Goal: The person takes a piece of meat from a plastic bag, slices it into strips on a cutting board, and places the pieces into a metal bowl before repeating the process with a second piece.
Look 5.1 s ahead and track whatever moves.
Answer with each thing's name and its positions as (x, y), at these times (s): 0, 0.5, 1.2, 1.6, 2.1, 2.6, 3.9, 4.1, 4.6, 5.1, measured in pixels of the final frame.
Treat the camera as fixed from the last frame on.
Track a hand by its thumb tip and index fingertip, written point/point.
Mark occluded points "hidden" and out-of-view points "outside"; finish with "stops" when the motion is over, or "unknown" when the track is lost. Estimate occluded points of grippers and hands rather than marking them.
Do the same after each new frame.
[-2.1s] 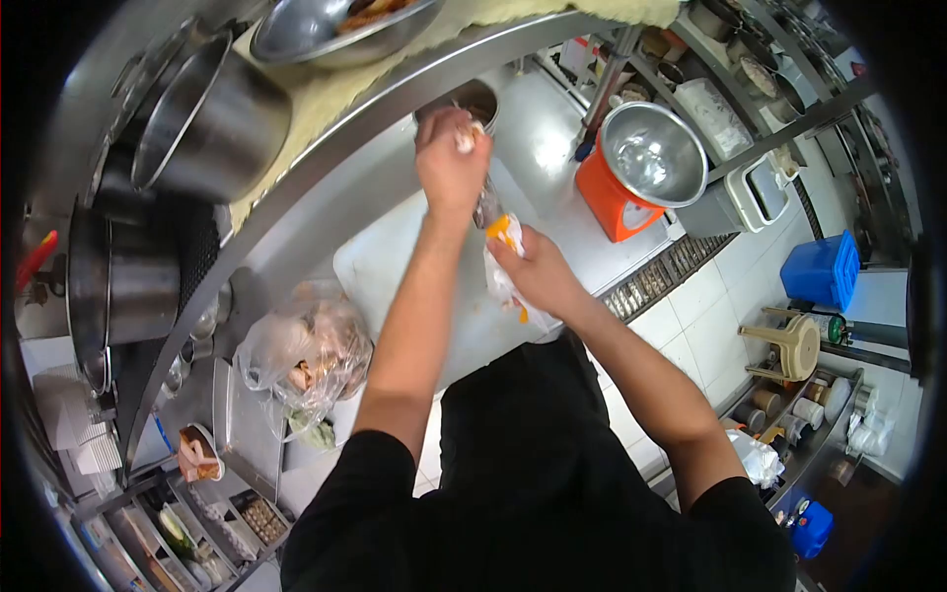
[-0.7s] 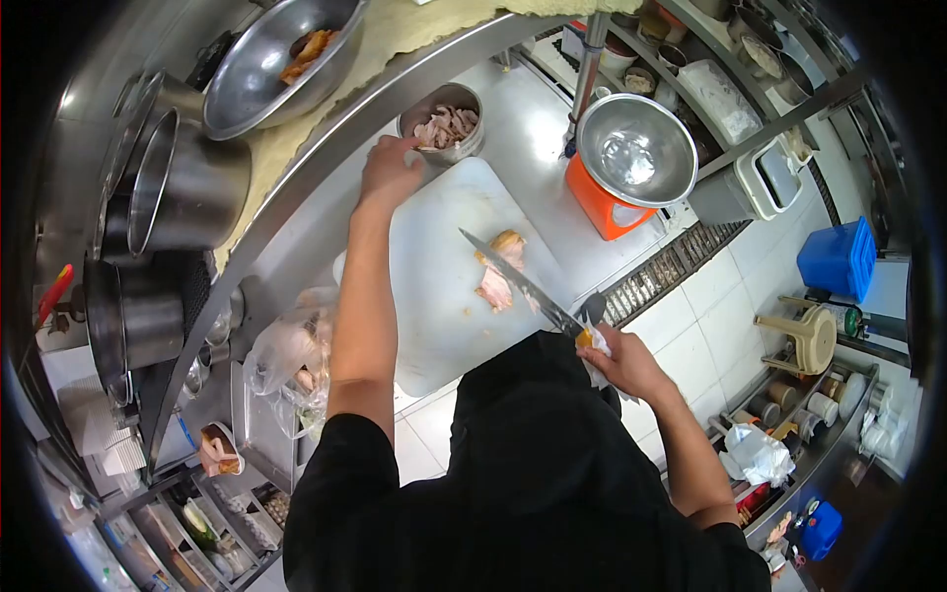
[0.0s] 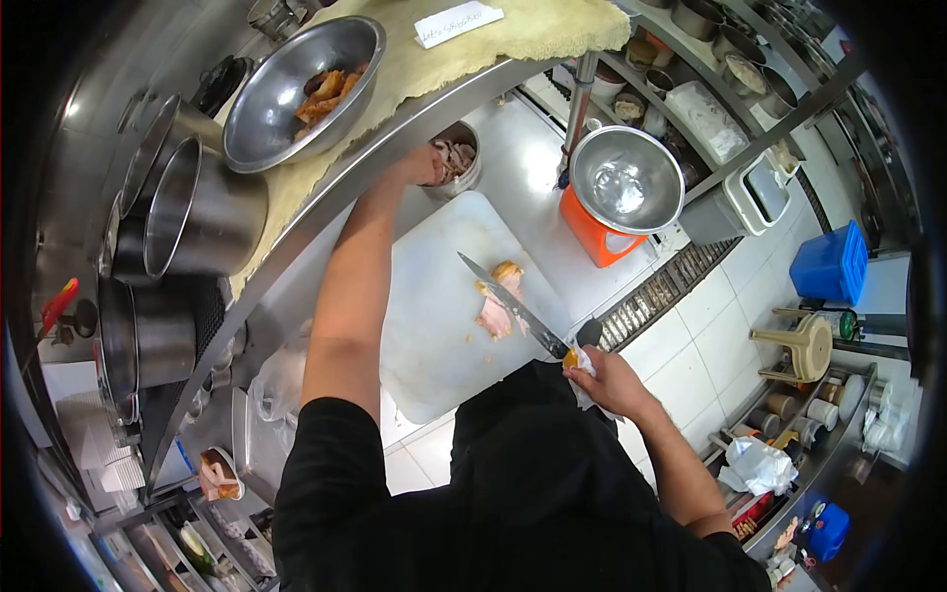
large knife with wrapped orange handle: (533, 323) (538, 319) (540, 318) (540, 319) (533, 334) (516, 320) (490, 315) (490, 311) (483, 312) (480, 309)
left hand: (430, 179)/(430, 175) (440, 169)/(444, 159) (447, 171)/(444, 169) (453, 178)/(453, 172) (430, 165)/(431, 149) (479, 320)/(474, 307) (482, 326)/(478, 315) (478, 323)/(475, 316) stops
right hand: (566, 373)/(580, 363) (573, 371)/(591, 363) (573, 368)/(588, 358) (573, 370)/(588, 362) (574, 376)/(591, 360) (554, 364)/(566, 350) (521, 358)/(542, 347) (519, 353)/(537, 342) (513, 354)/(530, 345) (502, 349)/(521, 339)

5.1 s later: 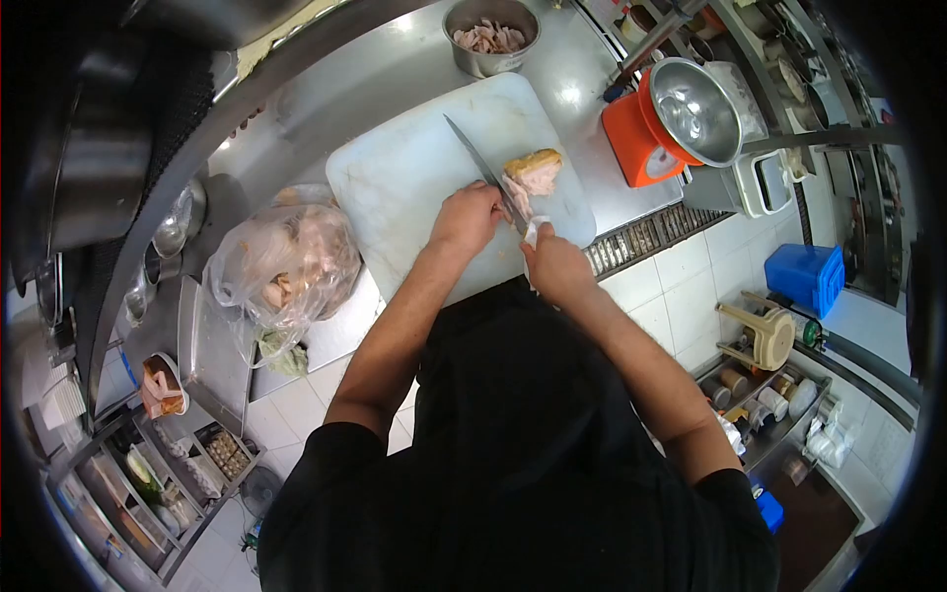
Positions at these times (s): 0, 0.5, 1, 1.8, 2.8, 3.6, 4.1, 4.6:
large knife with wrapped orange handle: (506, 195) (536, 198) (574, 218) (597, 219) (571, 272) (565, 231) (608, 166) (618, 186)
pale pink piece of meat: (512, 206) (517, 206) (517, 214) (491, 147) hidden hidden hidden hidden
left hand: (494, 211)/(492, 204) (498, 220)/(501, 189) (498, 222)/(518, 198) (491, 165)/(484, 148) (489, 251)/(486, 230) (503, 179)/(502, 167) (494, 30)/(496, 27) (543, 151)/(532, 136)
right hand: (525, 244)/(545, 238) (570, 262)/(591, 251) (602, 290)/(623, 286) (617, 291)/(634, 291) (607, 316)/(611, 314) (601, 282)/(605, 276) (630, 227)/(630, 229) (633, 249)/(625, 257)

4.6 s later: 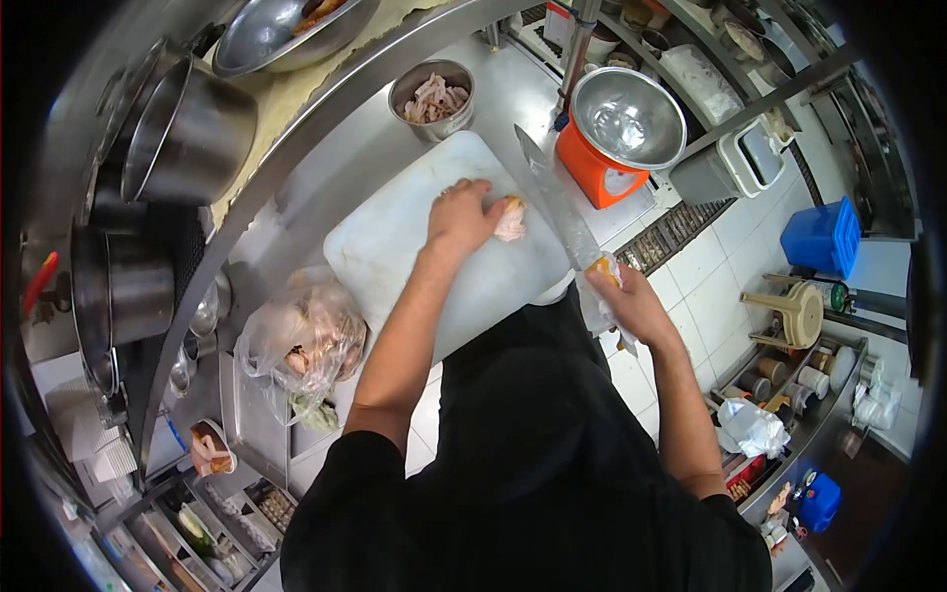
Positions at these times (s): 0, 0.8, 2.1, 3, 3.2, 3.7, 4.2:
large knife with wrapped orange handle: (567, 218) (547, 261) (536, 266) (531, 261) (531, 263) (507, 236) (520, 259)
meat chunk with golden-brown skin: (507, 218) (502, 227) (493, 243) stops
left hand: (496, 201)/(485, 189) (494, 233)/(486, 216) (502, 260)/(482, 227) stops
right hand: (590, 275)/(591, 282) (568, 309)/(587, 313) (571, 324)/(588, 312) (573, 318)/(591, 307) (572, 319)/(587, 307) (543, 284)/(560, 272) (555, 310)/(573, 300)

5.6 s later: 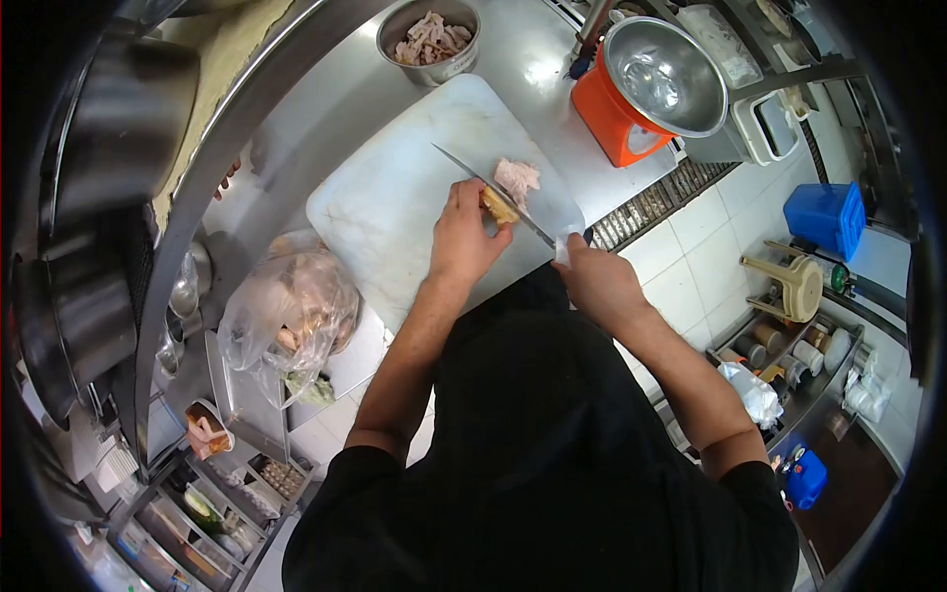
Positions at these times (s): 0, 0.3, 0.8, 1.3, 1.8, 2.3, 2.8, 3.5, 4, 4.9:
large knife with wrapped orange handle: (521, 212) (499, 191) (514, 202) (509, 205) (513, 207) (521, 221) (512, 216) (510, 216) (504, 214) (496, 198)
left hand: (504, 225)/(480, 186) (504, 224)/(481, 186) (503, 227)/(480, 191) (491, 213)/(474, 195) (485, 206)/(474, 194) (485, 208)/(474, 199) (483, 208)/(472, 199) (485, 208)/(475, 196) (481, 212)/(471, 196) (478, 215)/(468, 198)
right hand: (558, 267)/(579, 254) (533, 250)/(553, 237) (549, 247)/(567, 233) (547, 255)/(565, 243) (557, 262)/(581, 248) (572, 275)/(594, 257) (559, 271)/(579, 256) (553, 269)/(573, 256) (543, 266)/(564, 255) (535, 257)/(559, 243)

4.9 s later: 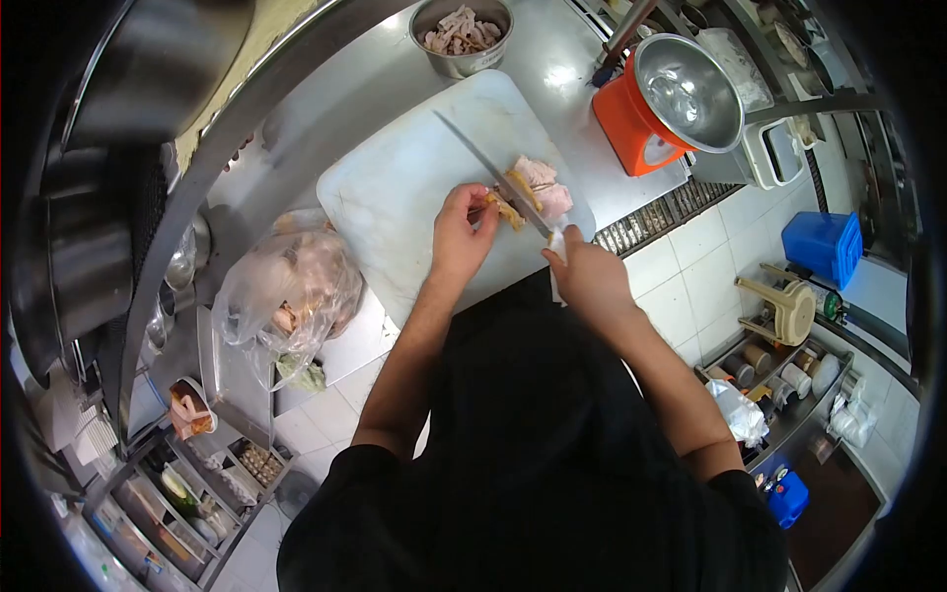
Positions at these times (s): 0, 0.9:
large knife with wrapped orange handle: (515, 192) (507, 235)
meat chunk with golden-brown skin: (509, 206) (480, 225)
left hand: (494, 208)/(485, 191) (488, 243)/(457, 201)
right hand: (548, 254)/(572, 243) (548, 280)/(567, 265)

